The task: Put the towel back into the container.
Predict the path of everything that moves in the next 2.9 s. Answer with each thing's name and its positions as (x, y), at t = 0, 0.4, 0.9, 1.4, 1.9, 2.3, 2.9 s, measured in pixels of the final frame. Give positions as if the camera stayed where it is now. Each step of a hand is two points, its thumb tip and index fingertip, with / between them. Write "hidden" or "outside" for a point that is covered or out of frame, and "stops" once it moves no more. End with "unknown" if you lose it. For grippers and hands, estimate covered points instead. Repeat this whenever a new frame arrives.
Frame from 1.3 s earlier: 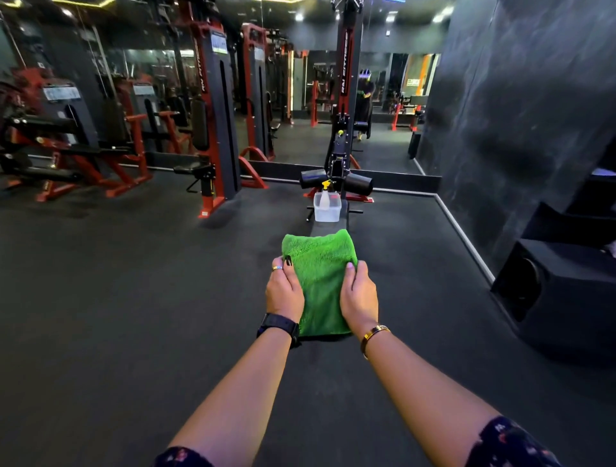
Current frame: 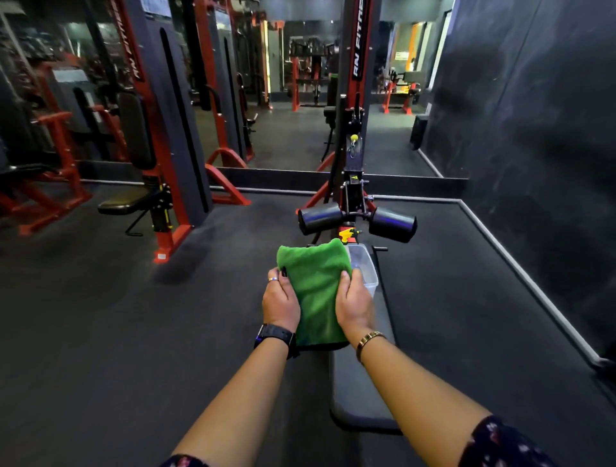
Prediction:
green towel: (317, 291) (314, 233) (327, 221) (339, 227) (352, 257) (349, 266) (349, 282)
left hand: (280, 270)/(283, 270) (290, 222)/(291, 224) (310, 214)/(311, 216) (325, 220)/(325, 222) (337, 250)/(336, 254) (336, 260)/(335, 265) (336, 278)/(334, 283)
right hand: (345, 270)/(345, 280) (333, 218)/(335, 226) (343, 210)/(346, 217) (354, 219)/(356, 226) (364, 253)/(368, 256) (360, 265)/(363, 264) (360, 283)/(361, 284)

